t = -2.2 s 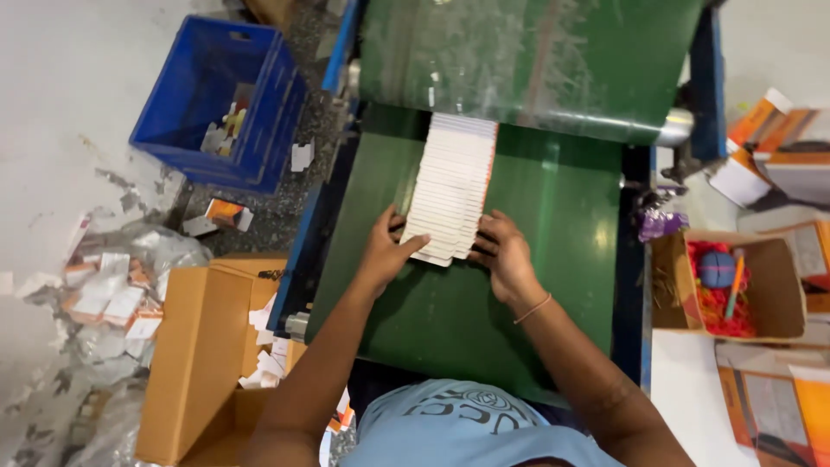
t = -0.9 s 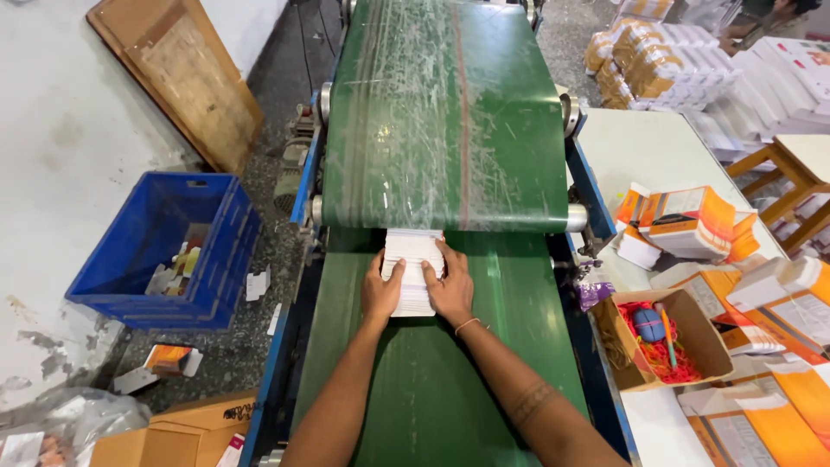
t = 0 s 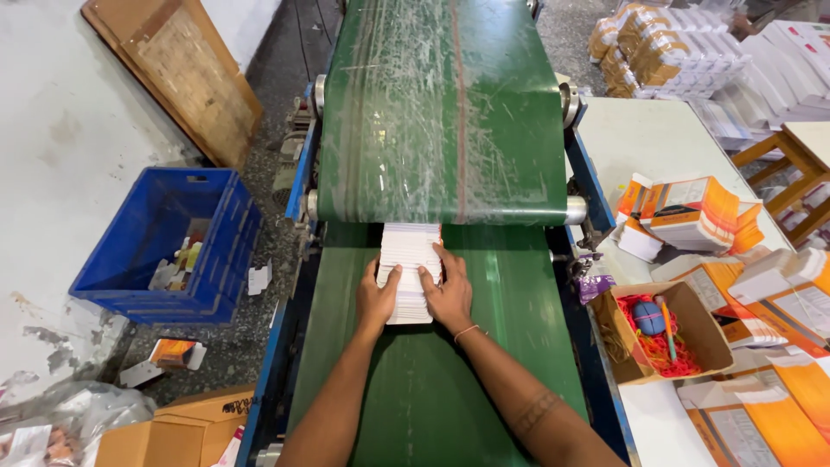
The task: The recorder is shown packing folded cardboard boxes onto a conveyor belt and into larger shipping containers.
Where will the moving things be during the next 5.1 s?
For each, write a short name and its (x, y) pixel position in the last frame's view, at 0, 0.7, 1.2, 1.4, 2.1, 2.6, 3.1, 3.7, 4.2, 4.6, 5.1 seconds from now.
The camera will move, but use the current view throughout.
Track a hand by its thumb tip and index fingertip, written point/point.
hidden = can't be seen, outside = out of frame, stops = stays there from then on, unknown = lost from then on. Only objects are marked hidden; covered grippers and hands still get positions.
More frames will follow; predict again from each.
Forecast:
stack of orange and white folded cartons: (410, 274) (409, 276) (408, 281) (408, 282) (407, 282) (408, 285) (408, 287) (410, 292) (412, 296) (414, 296) (408, 268)
left hand: (399, 266)/(383, 253) (398, 272)/(380, 260) (398, 279)/(380, 267) (397, 282)/(378, 268) (397, 288)/(378, 275) (386, 287)/(376, 279) (389, 293)/(375, 283) (394, 305)/(377, 292) (395, 316)/(378, 300) (390, 315)/(383, 302) (388, 251)/(393, 247)
right hand: (421, 271)/(436, 245) (421, 276)/(436, 251) (420, 285)/(434, 257) (421, 286)/(434, 259) (418, 290)/(433, 263) (418, 295)/(433, 267) (419, 298)/(435, 270) (420, 308)/(437, 278) (422, 317)/(437, 287) (428, 331)/(440, 293) (399, 250)/(408, 212)

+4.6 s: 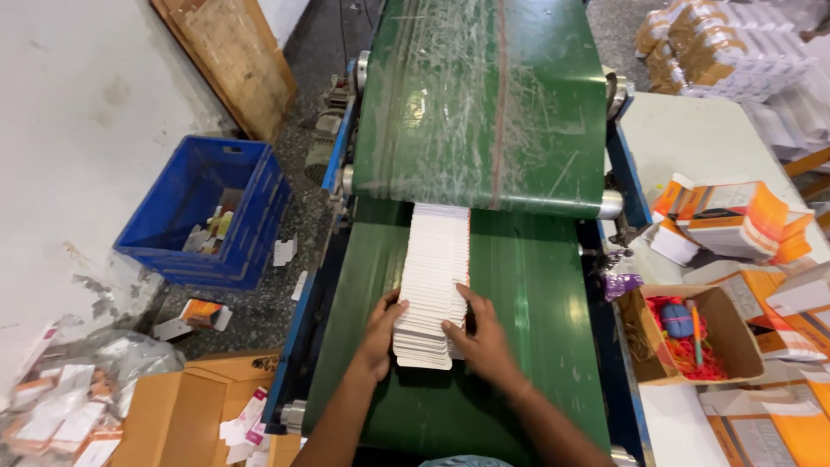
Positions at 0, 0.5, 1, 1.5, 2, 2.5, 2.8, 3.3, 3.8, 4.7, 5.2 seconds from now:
stack of orange and white folded cartons: (433, 288) (429, 259) (430, 266) (436, 275) (512, 309) (536, 265) (539, 256) (543, 267) (537, 316) (621, 458) (617, 466)
left hand: (408, 305)/(402, 290) (411, 240)/(416, 236) (412, 249)/(411, 235) (419, 273)/(405, 243) (485, 360)/(500, 304) (521, 333)/(521, 243) (523, 314)/(526, 237) (531, 332)/(518, 251) (508, 320)/(505, 297) (668, 317)/(672, 315) (641, 311)/(641, 311)
right hand: (445, 324)/(460, 287) (422, 240)/(434, 202) (421, 249)/(435, 213) (427, 267)/(441, 225) (499, 361)/(554, 283) (523, 327)/(541, 258) (538, 309)/(563, 238) (526, 261)/(585, 223) (565, 318)/(571, 271) outside/(622, 439) outside/(619, 444)

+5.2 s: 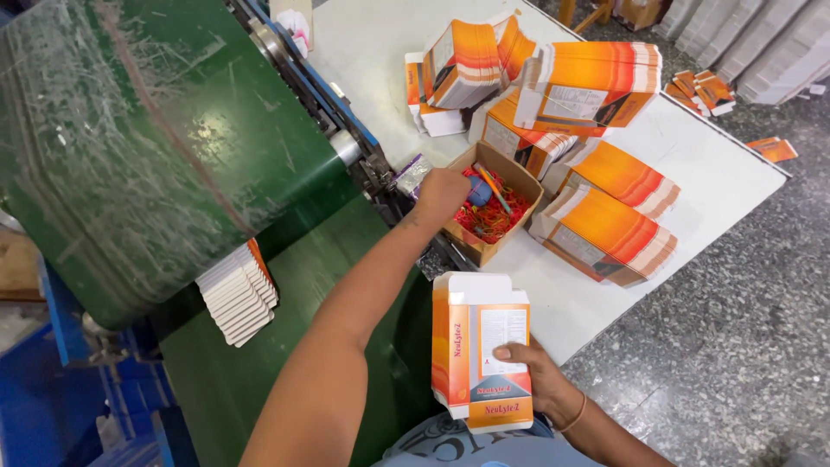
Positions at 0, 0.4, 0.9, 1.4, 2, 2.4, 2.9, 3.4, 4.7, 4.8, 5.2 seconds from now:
stack of orange and white folded cartons: (482, 352) (477, 355) (473, 341) (383, 367) (313, 423) (334, 418) (333, 340) (357, 285) (367, 342) (373, 343) (401, 344)
left hand: (452, 188)/(455, 187) (450, 188)/(452, 191) (427, 300)/(421, 304) (362, 331)/(359, 303) (285, 427)/(289, 328) (308, 411)/(322, 339) (338, 395)/(318, 382) (317, 387)/(313, 386) (380, 368)/(325, 310) (382, 367)/(333, 311) (390, 366)/(352, 313)
right hand: (501, 352)/(482, 327) (496, 355)/(476, 327) (500, 341)/(479, 323) (420, 352)/(397, 340) (380, 393)/(346, 321) (390, 400)/(360, 332) (376, 309)/(358, 311) (394, 270)/(374, 254) (416, 381)/(397, 291) (427, 372)/(406, 294) (445, 369)/(438, 300)

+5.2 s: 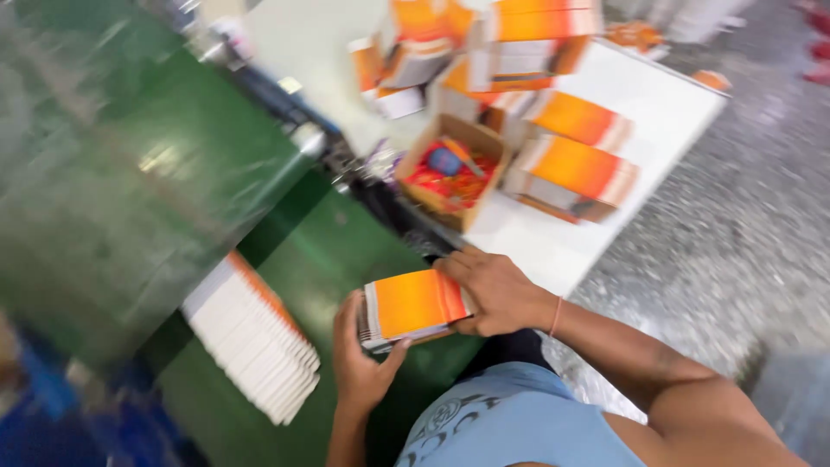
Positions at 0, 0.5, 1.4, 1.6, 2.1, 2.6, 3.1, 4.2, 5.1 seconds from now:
stack of orange and white folded cartons: (415, 306) (720, 53) (725, 45) (679, 63) hidden hidden hidden hidden hidden
stack of orange and white folded cartons: (252, 337) (252, 337) (252, 337) (252, 337) (258, 350) (267, 335) (253, 319) (256, 322) (257, 328)
left hand: (405, 337)/(357, 293) (454, 334)/(447, 311) (478, 317)/(474, 307) (470, 322)/(466, 313) (295, 419)/(260, 418) (249, 372)/(229, 362) (218, 342)/(204, 337) (231, 349)/(215, 343) (236, 358)/(227, 355)
right hand: (459, 327)/(439, 263) (688, 115)/(781, 72) (644, 114)/(696, 83) (485, 190)/(496, 159) (336, 363)/(324, 326) (279, 349)/(273, 302) (236, 337)/(219, 297) (254, 338)/(226, 306) (259, 346)/(230, 314)

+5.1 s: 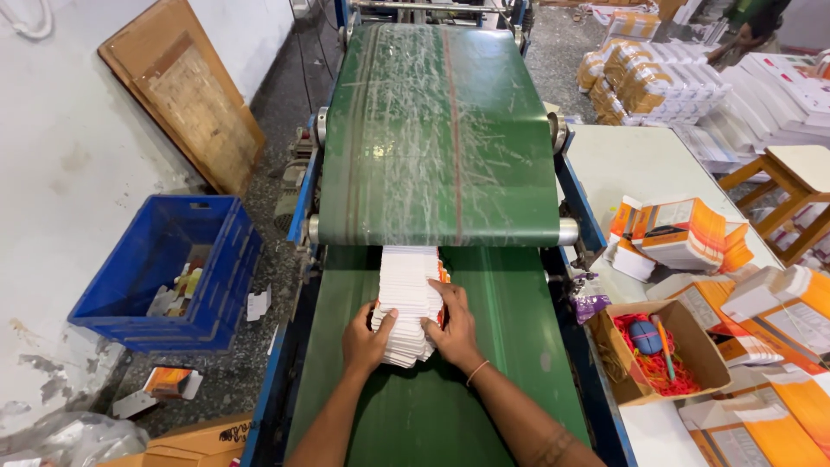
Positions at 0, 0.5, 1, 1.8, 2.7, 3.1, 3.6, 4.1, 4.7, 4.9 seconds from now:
stack of orange and white folded cartons: (409, 306) (408, 309) (409, 311) (409, 313) (408, 315) (407, 321) (410, 311) (406, 311) (486, 379) (500, 326)
left hand: (395, 311)/(382, 303) (394, 318)/(380, 307) (396, 323)/(378, 310) (395, 329)/(378, 316) (394, 340)/(373, 323) (389, 350)/(368, 329) (395, 301)/(378, 284) (393, 306)/(374, 281) (491, 445)/(479, 374) (496, 395)/(505, 334)
right hand: (424, 319)/(431, 281) (424, 325)/(431, 286) (424, 331)/(430, 291) (427, 337)/(434, 296) (425, 349)/(431, 307) (426, 356)/(431, 313) (399, 289)/(403, 260) (397, 291)/(399, 265) (498, 418)/(515, 366) (507, 378)/(546, 310)

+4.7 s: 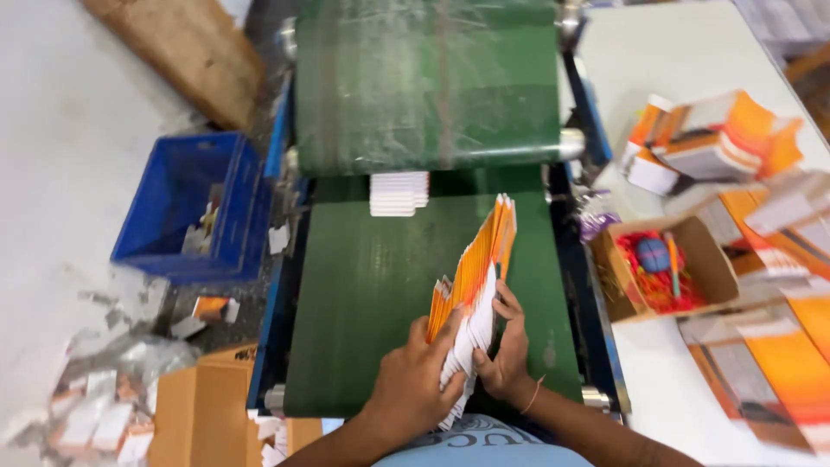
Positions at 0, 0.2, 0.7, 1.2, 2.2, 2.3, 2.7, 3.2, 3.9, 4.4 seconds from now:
stack of orange and white folded cartons: (469, 311) (495, 258) (497, 227) (500, 210) (517, 318) (540, 338) (605, 400) (594, 423) (543, 397) (567, 392)
left hand: (462, 375)/(453, 308) (476, 327)/(488, 267) (485, 292)/(477, 203) (492, 267)/(484, 182) (505, 328)/(508, 302) (532, 342)/(538, 320) (658, 270)/(654, 264) (667, 291)/(663, 287) (529, 369)/(535, 354) (542, 314)/(577, 274)
right hand: (473, 350)/(496, 300) (489, 311)/(533, 242) (503, 287)/(522, 211) (495, 264)/(508, 197) (533, 335)/(547, 285) (553, 353)/(563, 308) (634, 426)/(608, 387) (623, 448)/(610, 403) (581, 422)/(549, 386) (589, 433)/(595, 344)

